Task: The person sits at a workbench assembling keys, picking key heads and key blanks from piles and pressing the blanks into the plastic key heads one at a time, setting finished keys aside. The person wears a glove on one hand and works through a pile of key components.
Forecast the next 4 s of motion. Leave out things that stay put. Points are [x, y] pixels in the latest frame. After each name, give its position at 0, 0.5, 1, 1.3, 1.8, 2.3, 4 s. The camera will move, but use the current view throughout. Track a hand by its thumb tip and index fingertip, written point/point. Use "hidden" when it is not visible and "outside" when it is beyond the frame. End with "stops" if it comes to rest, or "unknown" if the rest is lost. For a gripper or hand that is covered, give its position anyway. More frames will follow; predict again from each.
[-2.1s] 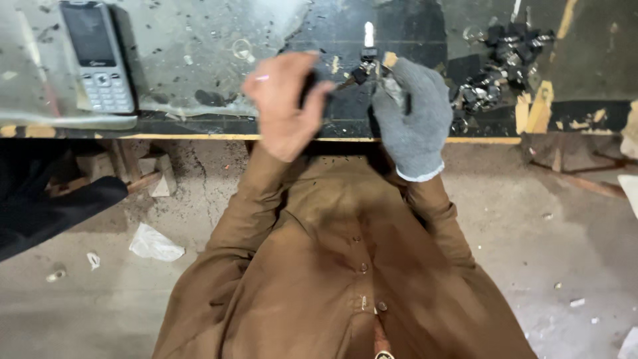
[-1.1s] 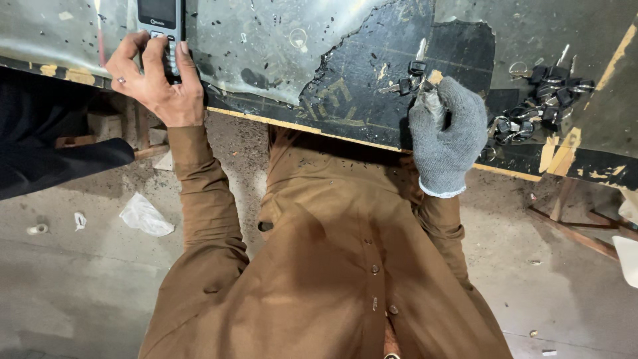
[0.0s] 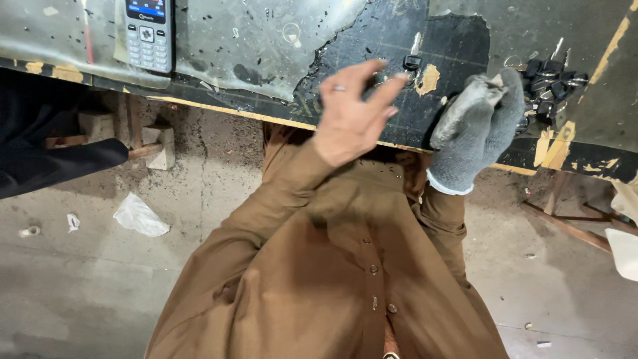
tape-wrapped trimming knife: [480, 95] [441, 116] [470, 99] [417, 116] hidden hidden [371, 201]
black-headed keys on a ring: [407, 66] [397, 100] [404, 86] [408, 78] [408, 70] [406, 66] hidden
left hand: [381, 111]/[390, 83] [390, 104]/[398, 86] [400, 103]/[419, 89] [391, 97]/[397, 85] [383, 98]/[395, 87] [386, 93]/[394, 87] [466, 110]/[503, 71]
right hand: [475, 101]/[510, 72] [411, 121]/[452, 87] [442, 103]/[485, 71] [407, 121]/[426, 93] [403, 107]/[410, 92] [398, 104]/[405, 91] [351, 218]/[356, 177]

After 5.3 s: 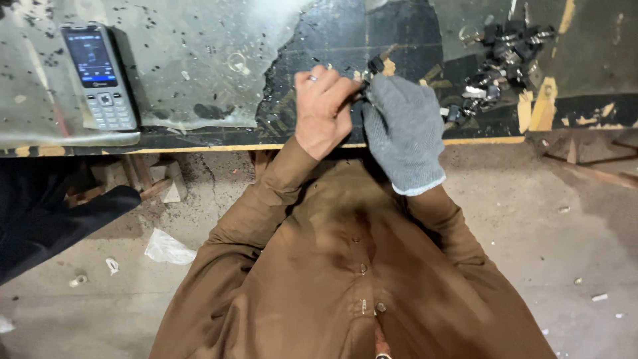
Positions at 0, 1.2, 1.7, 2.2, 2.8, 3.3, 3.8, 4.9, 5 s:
tape-wrapped trimming knife: hidden hidden [401, 124] [408, 88] hidden hidden hidden [411, 143] [408, 139]
black-headed keys on a ring: [370, 74] [371, 63] [356, 118] [367, 75] [362, 68] [359, 59] [347, 81] hidden hidden
left hand: [346, 100]/[360, 86] [355, 90]/[358, 82] [371, 133]/[366, 110] [359, 84]/[360, 69] [344, 87]/[347, 80] [342, 84]/[348, 67] [331, 100]/[326, 68] [386, 48]/[408, 25] [358, 73]/[381, 54]
right hand: [370, 105]/[376, 78] [362, 91]/[366, 75] [373, 123]/[404, 83] [389, 94]/[415, 57] [361, 100]/[365, 77] [355, 91]/[356, 64] [347, 115]/[349, 89] [382, 157]/[407, 122] [378, 151]/[405, 122]

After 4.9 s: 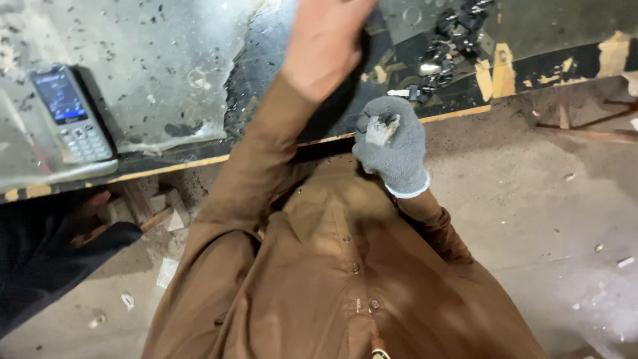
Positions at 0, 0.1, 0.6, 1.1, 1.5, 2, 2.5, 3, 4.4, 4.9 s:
tape-wrapped trimming knife: [380, 128] [374, 123] [342, 95] [340, 91] [337, 89] [355, 95] [373, 101] [380, 58] [336, 111] [358, 197]
black-headed keys on a ring: hidden [297, 37] [328, 70] [328, 65] [324, 63] [323, 54] [337, 123] [330, 44] [315, 81] hidden
black-headed keys on a ring: [416, 94] [416, 94] [416, 94] [416, 94] [416, 94] [416, 94] [416, 94] [416, 94] [416, 94] [425, 84]
left hand: [334, 40]/[348, 14] [312, 67]/[328, 45] [313, 85]/[313, 71] [308, 98]/[314, 84] [312, 84]/[310, 73] [306, 79]/[308, 65] [345, 135]/[331, 122] [309, 86]/[324, 53] [307, 101]/[316, 89] [411, 95]/[432, 47]
right hand: [354, 145]/[372, 108] [348, 141]/[368, 107] [342, 102]/[350, 66] [321, 98]/[316, 72] [330, 92]/[330, 68] [316, 84]/[315, 66] [339, 112]/[362, 64] [353, 70]/[378, 17] [326, 123]/[329, 99] [337, 200]/[345, 174]

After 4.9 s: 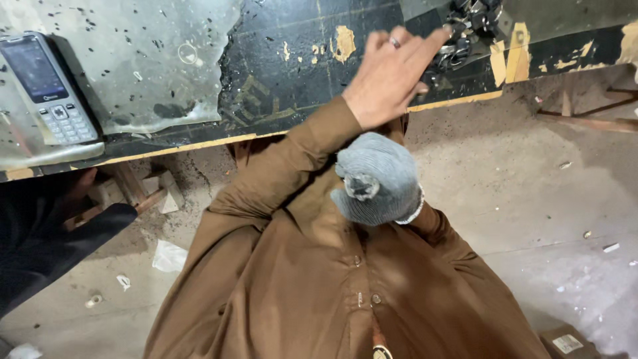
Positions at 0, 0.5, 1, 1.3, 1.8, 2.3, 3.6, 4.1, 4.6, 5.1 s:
tape-wrapped trimming knife: [360, 185] [383, 108] [347, 70] [335, 60] hidden hidden hidden [369, 92] [337, 76] [360, 71]
black-headed keys on a ring: [435, 66] [358, 112] [327, 45] [322, 38] [327, 29] [322, 33] [303, 50] [336, 132] [308, 41] [327, 66]
left hand: [419, 78]/[446, 24] [339, 110]/[354, 93] [314, 71]/[321, 56] [315, 67]/[318, 51] [320, 58]/[324, 50] [315, 64]/[299, 24] [296, 83]/[286, 53] [339, 130]/[331, 118] [310, 65]/[306, 54] [318, 90]/[323, 83]
right hand: [337, 187]/[347, 161] [352, 97]/[363, 70] [343, 80]/[349, 56] [338, 71]/[334, 41] [332, 65]/[330, 44] [331, 76]/[330, 48] [316, 82]/[306, 56] [342, 108]/[355, 52] [332, 82]/[334, 45] [353, 74]/[353, 40]

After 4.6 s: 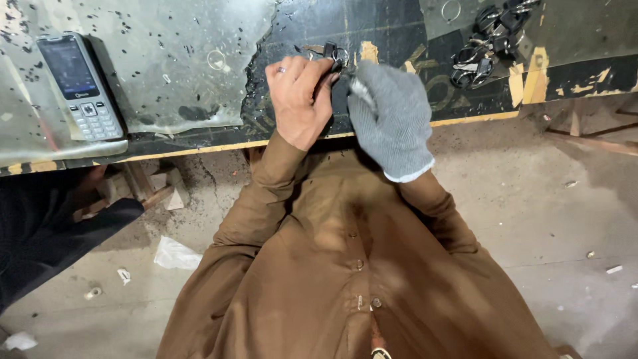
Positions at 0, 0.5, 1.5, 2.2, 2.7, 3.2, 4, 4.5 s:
tape-wrapped trimming knife: [360, 91] [382, 87] [410, 104] [396, 128] [375, 91] [373, 85] [390, 123] [420, 61]
black-headed keys on a ring: [333, 55] [349, 80] hidden hidden hidden hidden hidden hidden
black-headed keys on a ring: hidden hidden hidden [372, 116] [362, 57] [358, 54] [361, 117] [366, 50]
left hand: [332, 77]/[330, 67] [339, 102]/[345, 95] [317, 75]/[342, 61] [358, 132]/[370, 114] [339, 86]/[347, 72] [340, 76]/[339, 59] [361, 130]/[350, 103] [345, 66]/[357, 49]
right hand: [354, 96]/[360, 61] [375, 89]/[378, 57] [377, 114]/[400, 82] [372, 113]/[381, 91] [370, 95]/[374, 69] [363, 86]/[368, 57] [363, 126]/[390, 78] [390, 69]/[434, 19]

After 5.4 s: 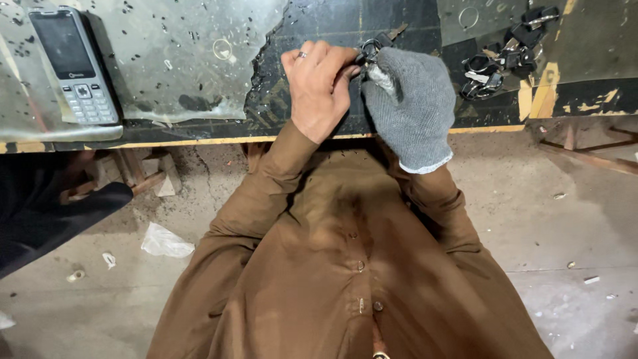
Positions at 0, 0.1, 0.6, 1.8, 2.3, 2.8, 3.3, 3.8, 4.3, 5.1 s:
tape-wrapped trimming knife: [380, 79] [381, 80] [376, 73] hidden [407, 131] [424, 155] [425, 85] [371, 84] [379, 81] [372, 73]
black-headed keys on a ring: [372, 48] [371, 50] [369, 39] [344, 60] [334, 14] hidden hidden hidden hidden hidden
black-headed keys on a ring: hidden hidden hidden hidden hidden [438, 41] [381, 70] [355, 57] [360, 56] [360, 36]
left hand: [351, 66]/[352, 56] [353, 68]/[354, 61] [343, 57]/[350, 30] [330, 95]/[326, 61] [339, 16]/outside [430, 45]/[436, 26] [368, 91]/[384, 72] [342, 85]/[354, 70] [349, 75]/[354, 67] [334, 65]/[342, 33]
right hand: [369, 82]/[383, 54] [368, 82]/[380, 56] [371, 85]/[377, 58] [342, 93]/[342, 69] [398, 131]/[415, 87] [391, 168]/[423, 126] [393, 88]/[427, 59] [364, 94]/[371, 65] [370, 87]/[383, 61] [367, 82]/[370, 53]

